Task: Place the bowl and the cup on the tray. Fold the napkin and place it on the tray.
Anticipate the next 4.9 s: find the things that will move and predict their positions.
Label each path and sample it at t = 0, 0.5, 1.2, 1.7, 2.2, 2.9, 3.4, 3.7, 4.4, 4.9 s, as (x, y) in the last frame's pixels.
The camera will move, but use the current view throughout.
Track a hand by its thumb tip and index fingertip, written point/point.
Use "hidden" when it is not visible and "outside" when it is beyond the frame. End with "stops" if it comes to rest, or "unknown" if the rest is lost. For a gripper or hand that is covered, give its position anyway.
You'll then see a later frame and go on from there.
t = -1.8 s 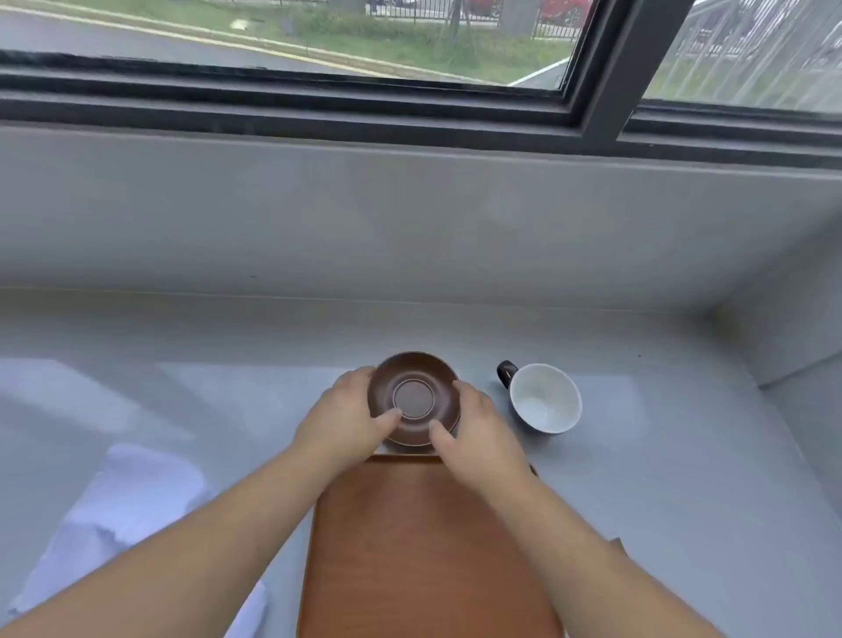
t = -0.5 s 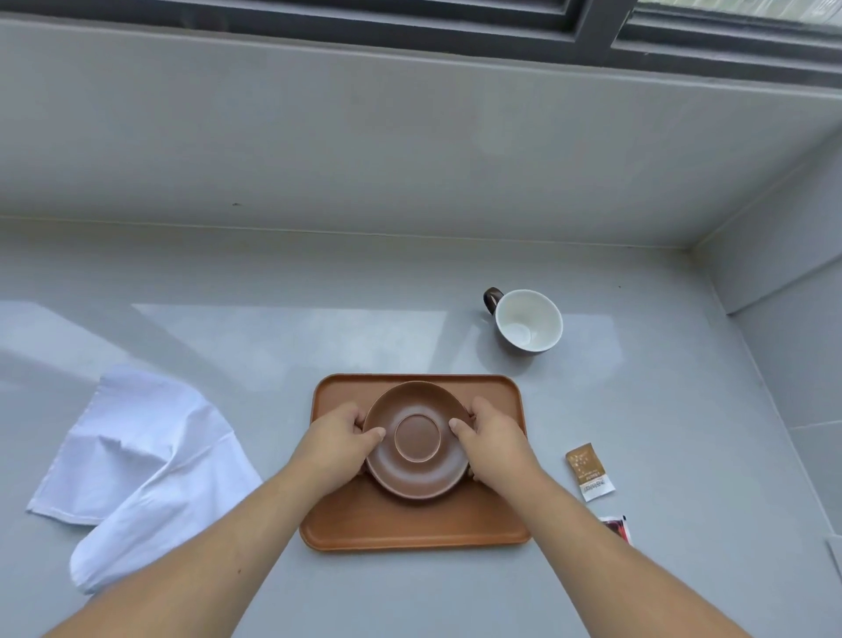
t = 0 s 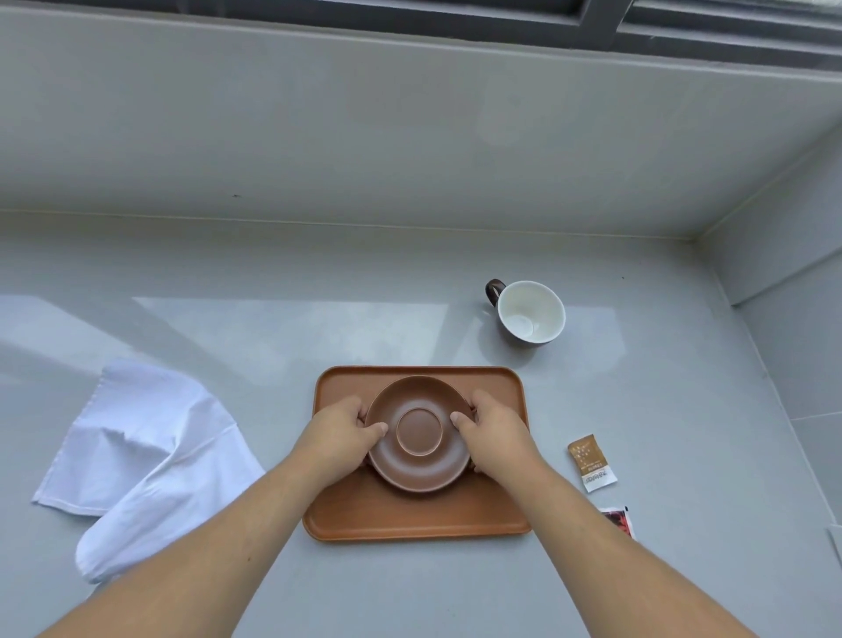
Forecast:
brown cup with white inside: (530, 314) (530, 314) (530, 314) (530, 313) (462, 365) (425, 423) (425, 425) (425, 427) (389, 449) (389, 449)
white cloth napkin: (151, 460) (151, 460) (151, 460) (151, 460) (151, 460) (151, 460) (151, 460) (151, 460) (151, 460) (170, 469)
left hand: (382, 424)/(364, 430) (385, 428)/(372, 434) (450, 321)/(438, 301) (500, 284)/(500, 277) (417, 343)/(412, 360) (374, 406)/(360, 428) (373, 409)/(363, 431) (362, 421)/(349, 412) (91, 624)/(134, 521) (34, 564)/(78, 554)
right hand: (457, 413)/(466, 413) (456, 411)/(465, 410) (546, 338)/(552, 350) (557, 332)/(553, 324) (495, 371)/(484, 364) (457, 421)/(444, 413) (456, 420)/(446, 411) (448, 407)/(460, 377) (140, 621)/(176, 550) (91, 625)/(150, 564)

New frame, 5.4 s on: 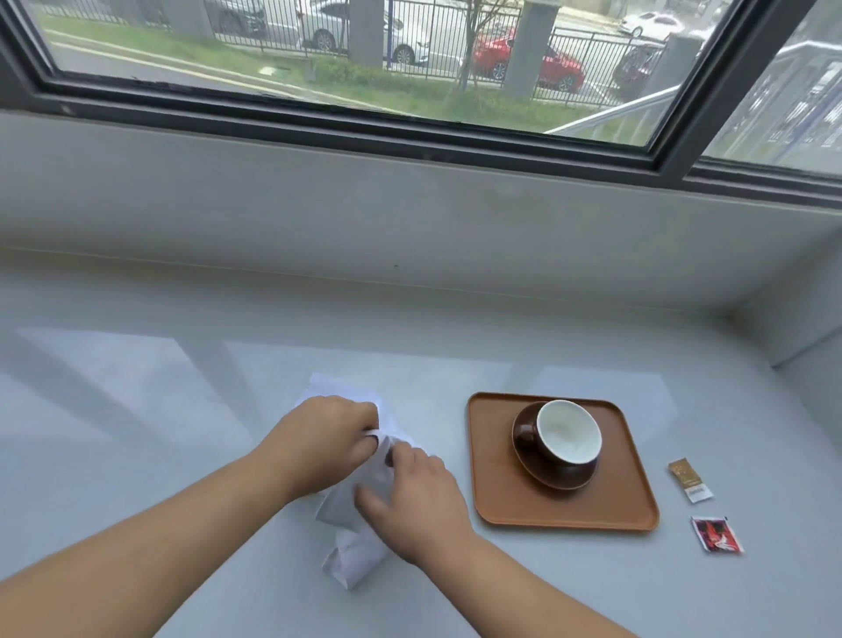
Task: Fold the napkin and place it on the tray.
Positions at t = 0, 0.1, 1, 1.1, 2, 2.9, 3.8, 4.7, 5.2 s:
white cloth napkin: (362, 480) (363, 486) (383, 352) (381, 347) (320, 272) (338, 429) (353, 395) (359, 389) (350, 400)
left hand: (373, 429)/(365, 435) (386, 406)/(368, 415) (326, 271)/(327, 266) (298, 284)/(311, 279) (162, 157)/(165, 158) (206, 511)/(200, 507) (258, 342)/(250, 351) (274, 424)/(276, 394) (233, 423)/(237, 421)
right hand: (359, 487)/(388, 465) (358, 458)/(389, 430) (439, 270)/(420, 272) (440, 268)/(420, 274) (491, 217)/(482, 217) (452, 509)/(436, 512) (460, 355)/(462, 361) (430, 432)/(436, 416) (446, 434)/(445, 433)

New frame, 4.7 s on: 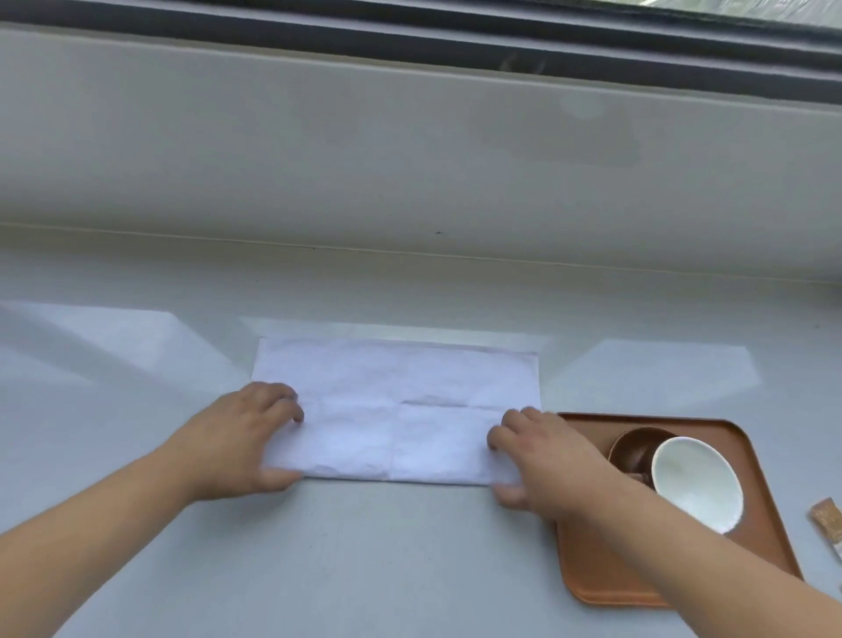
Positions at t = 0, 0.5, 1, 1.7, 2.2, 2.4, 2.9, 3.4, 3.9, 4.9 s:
white cloth napkin: (399, 410) (387, 433) (386, 427) (373, 415) (356, 416) (347, 417) (315, 408) (282, 458) (299, 555) (313, 453)
left hand: (293, 477)/(293, 426) (239, 480)/(244, 473) (243, 410)/(234, 418) (239, 388)/(222, 398) (227, 394)/(203, 399) (228, 401)/(212, 387) (168, 465)/(165, 457) (240, 582)/(251, 588) (229, 547)/(294, 504) (283, 544)/(273, 524)
right hand: (502, 486)/(506, 455) (526, 490)/(523, 487) (531, 426)/(527, 422) (514, 402)/(506, 397) (506, 395)/(509, 394) (489, 415)/(491, 392) (375, 458)/(375, 418) (311, 556)/(288, 530) outside (343, 391)/(352, 368)

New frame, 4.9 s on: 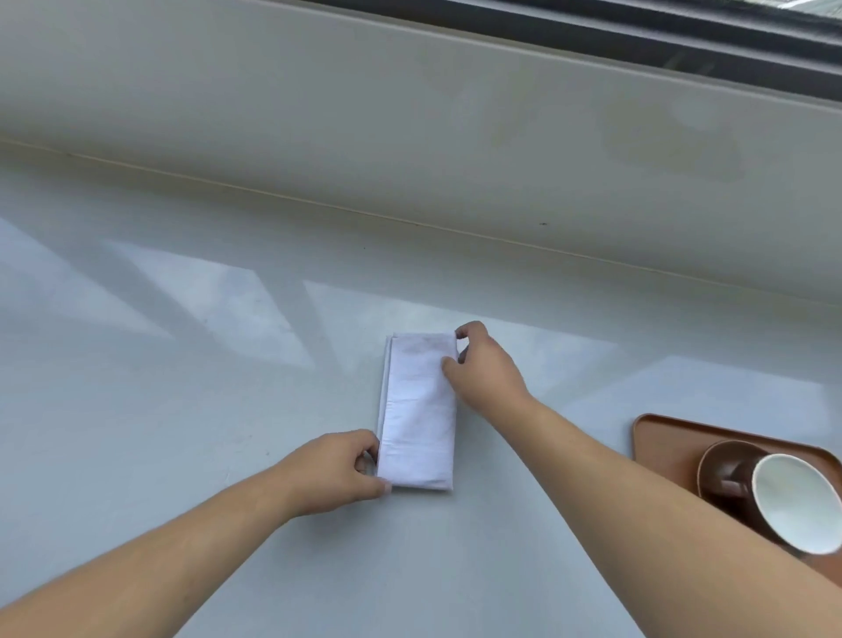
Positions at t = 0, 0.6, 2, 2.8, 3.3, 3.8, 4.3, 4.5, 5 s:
white cloth napkin: (418, 412) (419, 414) (433, 434) (429, 462) (606, 492) (667, 516) (667, 534) (678, 547) (703, 549)
left hand: (392, 487)/(380, 469) (388, 483)/(392, 479) (407, 425)/(394, 456) (418, 478)/(419, 404) (581, 514)/(571, 506) (689, 515)/(686, 486) (649, 534)/(634, 545) (660, 547)/(630, 559) (665, 554)/(638, 552)
right hand: (449, 360)/(455, 340) (449, 506)/(439, 455) (456, 410)/(476, 427) (452, 462)/(451, 444) (640, 476)/(635, 471) (695, 495)/(689, 493) (695, 494)/(699, 499) (701, 497)/(720, 509) (730, 504)/(751, 516)

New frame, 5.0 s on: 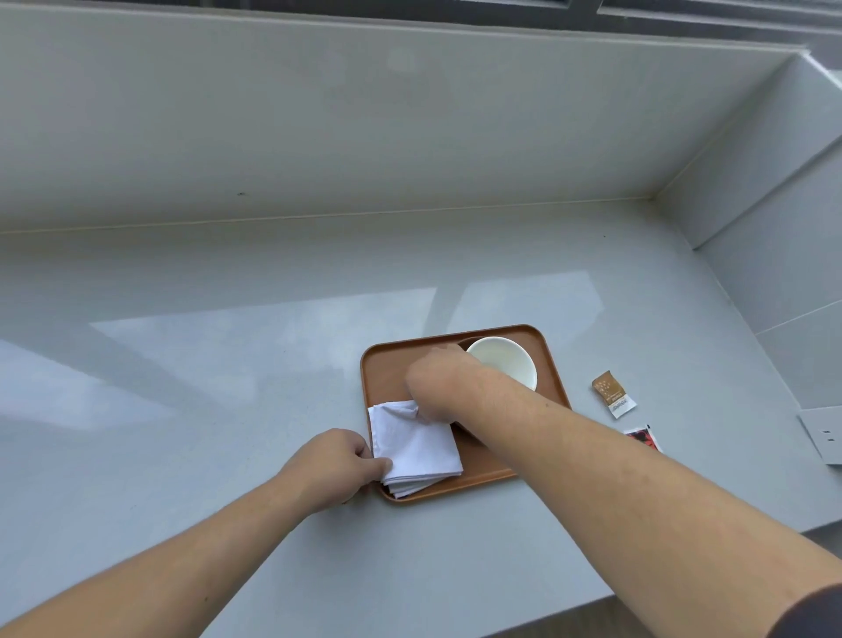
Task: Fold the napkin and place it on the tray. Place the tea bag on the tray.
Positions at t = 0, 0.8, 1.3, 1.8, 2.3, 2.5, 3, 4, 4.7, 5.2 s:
white cloth napkin: (414, 447) (409, 459) (396, 450) (397, 453) (431, 434) stops
tan and white packet: (613, 393) (613, 393) (613, 393) (613, 393) (613, 393) (613, 393) (609, 393) (534, 312) (500, 327) (500, 342)
red tea bag packet: (643, 439) (643, 439) (643, 439) (643, 439) (643, 439) (643, 439) (624, 448) (577, 334) (527, 330) (519, 346)
left hand: (385, 465)/(355, 474) (398, 471)/(362, 475) (401, 473)/(363, 481) (400, 477)/(360, 483) (399, 377)/(374, 391) (507, 346)/(484, 353) (635, 403)/(599, 373) (541, 307)/(549, 283) (507, 308)/(507, 309) (507, 329)/(499, 322)
right hand: (431, 399)/(438, 403) (405, 422)/(403, 427) (402, 430)/(395, 408) (400, 433)/(395, 406) (447, 398)/(447, 400) (577, 353)/(563, 349) (630, 433)/(659, 426) (606, 333)/(596, 324) (552, 317)/(537, 318) (536, 328)/(533, 320)

